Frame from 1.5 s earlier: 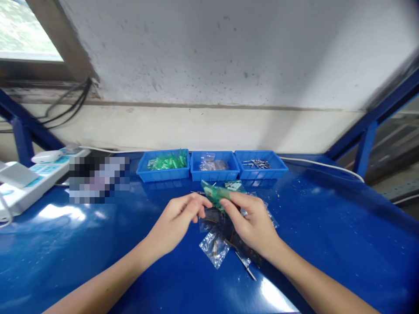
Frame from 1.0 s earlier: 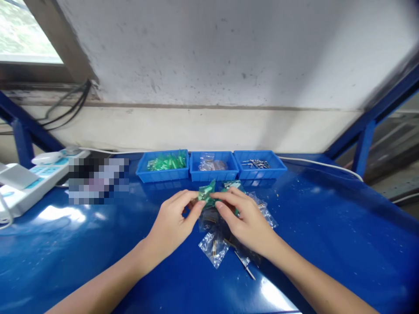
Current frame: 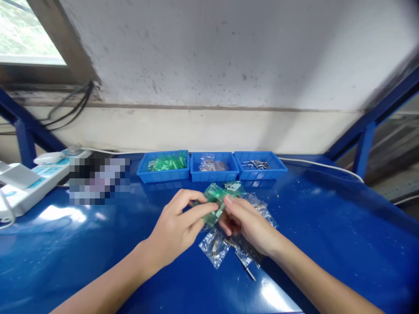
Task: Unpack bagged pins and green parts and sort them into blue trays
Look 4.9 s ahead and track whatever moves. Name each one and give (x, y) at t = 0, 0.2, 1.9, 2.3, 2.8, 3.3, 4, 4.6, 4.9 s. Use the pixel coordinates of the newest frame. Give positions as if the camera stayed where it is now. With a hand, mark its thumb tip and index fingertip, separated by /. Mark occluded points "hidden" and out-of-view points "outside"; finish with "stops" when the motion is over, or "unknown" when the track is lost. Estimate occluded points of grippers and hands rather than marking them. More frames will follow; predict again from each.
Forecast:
small green plastic bag of parts: (215, 203) (217, 194) (152, 158) (164, 159) (169, 163) (164, 164) (156, 166) stops
small green plastic bag of parts: hidden hidden (223, 199) (226, 200) (228, 203) (227, 202) (220, 190) (220, 200) (217, 203)
left hand: (200, 211)/(215, 206) (210, 217)/(217, 207) (150, 157)/(142, 154) (168, 159)/(162, 152) (170, 163)/(170, 157) (179, 168)/(173, 153) (202, 190)/(201, 192) (201, 204)/(210, 195) (213, 200)/(214, 202)
right hand: (221, 199)/(223, 230) (221, 201)/(213, 207) (232, 215)/(213, 215) (237, 208)/(221, 211) (246, 198)/(232, 197) (228, 202)/(224, 186) (245, 194)/(243, 192) (223, 197)/(221, 199) (221, 200)/(220, 199)

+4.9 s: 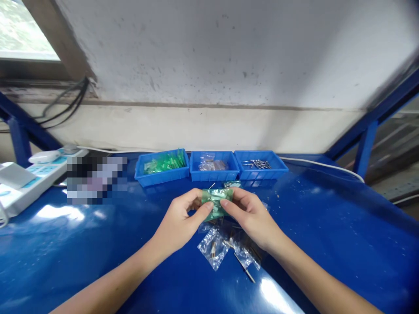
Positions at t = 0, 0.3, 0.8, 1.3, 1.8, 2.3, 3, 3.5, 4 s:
small green plastic bag of parts: (217, 203) (215, 201) (212, 201) (212, 200) (213, 203) (215, 201) (218, 206) (223, 194) (210, 196)
left hand: (212, 201)/(213, 202) (211, 198)/(214, 198) (209, 198)/(211, 199) (216, 208)/(210, 193) (215, 215)/(212, 191) (214, 206)/(205, 183) (213, 206)/(214, 208) (208, 192)/(212, 204) (206, 194)/(210, 188)
right hand: (221, 201)/(219, 200) (218, 205)/(219, 208) (217, 206)/(220, 209) (217, 205)/(221, 211) (220, 212)/(221, 213) (217, 209)/(216, 205) (215, 208)/(220, 210) (224, 197)/(229, 202) (219, 204)/(220, 188)

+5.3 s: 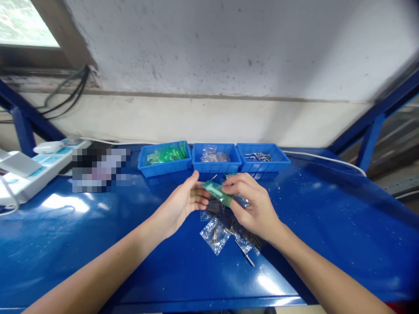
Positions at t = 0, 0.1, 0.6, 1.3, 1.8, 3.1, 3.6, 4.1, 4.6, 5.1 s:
small green plastic bag of parts: (217, 193) (213, 200) (214, 188) (217, 198) (213, 200) (148, 149) (152, 153) (156, 155) (158, 155) (160, 154)
left hand: (201, 173)/(211, 189) (210, 181)/(215, 193) (208, 187)/(212, 183) (215, 197)/(222, 195) (213, 190)/(216, 189) (151, 153)/(144, 155) unknown
right hand: (229, 196)/(224, 198) (229, 198)/(220, 202) (222, 195)/(227, 194) (223, 203)/(234, 212) (223, 206)/(226, 216) (220, 199)/(211, 192) (218, 201)/(211, 195) (216, 204)/(210, 199) (218, 202)/(212, 196) (219, 201)/(215, 203)

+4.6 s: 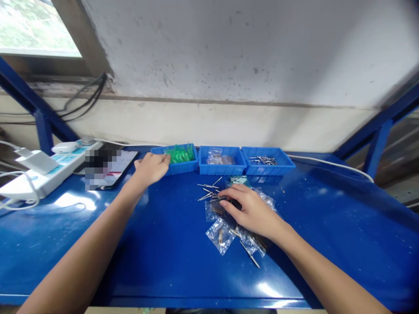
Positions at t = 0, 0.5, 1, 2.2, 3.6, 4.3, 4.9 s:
small clear bag of pins: hidden (216, 207) (219, 202) (219, 194) (220, 195) (222, 195) (218, 192)
left hand: (169, 156)/(169, 167) (201, 180)/(202, 166) (209, 189)/(213, 182) (219, 197)/(219, 199) (207, 190)/(211, 183) (212, 197)/(219, 197) (214, 188)/(220, 197)
right hand: (224, 203)/(218, 197) (225, 202)/(221, 204) (229, 197)/(227, 202) (226, 193)/(227, 187) (229, 192)/(230, 184) (230, 192)/(226, 203) (234, 198)/(221, 190)

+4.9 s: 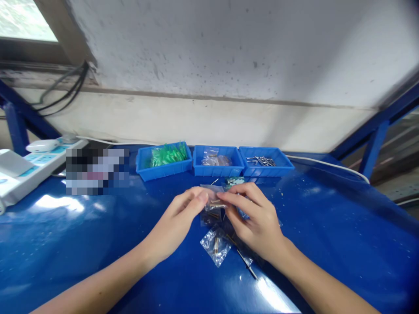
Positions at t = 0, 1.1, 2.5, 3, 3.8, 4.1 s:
small clear bag of pins: (213, 198) (219, 193) (215, 209) (216, 203) (218, 159) (218, 159)
left hand: (209, 195)/(216, 203) (211, 196)/(215, 202) (203, 202)/(212, 209) (208, 196)/(210, 201) (197, 197)/(195, 198) (189, 195)/(191, 201)
right hand: (230, 205)/(217, 197) (225, 208)/(215, 201) (224, 195)/(220, 207) (231, 204)/(218, 198) (244, 166)/(237, 161) (239, 183)/(232, 184)

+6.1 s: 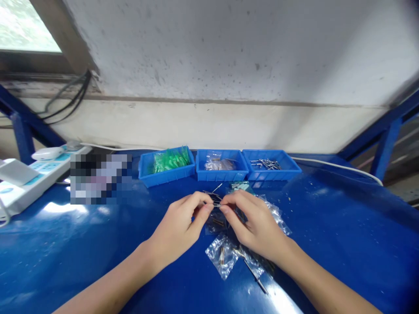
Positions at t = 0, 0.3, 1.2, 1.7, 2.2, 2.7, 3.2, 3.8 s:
thin metal pin: (216, 205) (217, 204) (214, 209) (219, 206) (269, 164) hidden hidden hidden
thin metal pin: hidden hidden hidden hidden (209, 204) (215, 207) (220, 211) (222, 217)
left hand: (208, 205)/(211, 207) (207, 206)/(210, 209) (206, 204)/(204, 220) (207, 204)/(206, 216) (201, 205)/(200, 207) (204, 205)/(208, 215) (209, 212)/(207, 224) (214, 217)/(215, 226)
right hand: (225, 208)/(222, 210) (225, 207)/(222, 209) (224, 209)/(223, 212) (223, 211)/(219, 212) (270, 168)/(278, 158) (224, 207)/(219, 208) (229, 211)/(223, 210) (229, 213)/(230, 222)

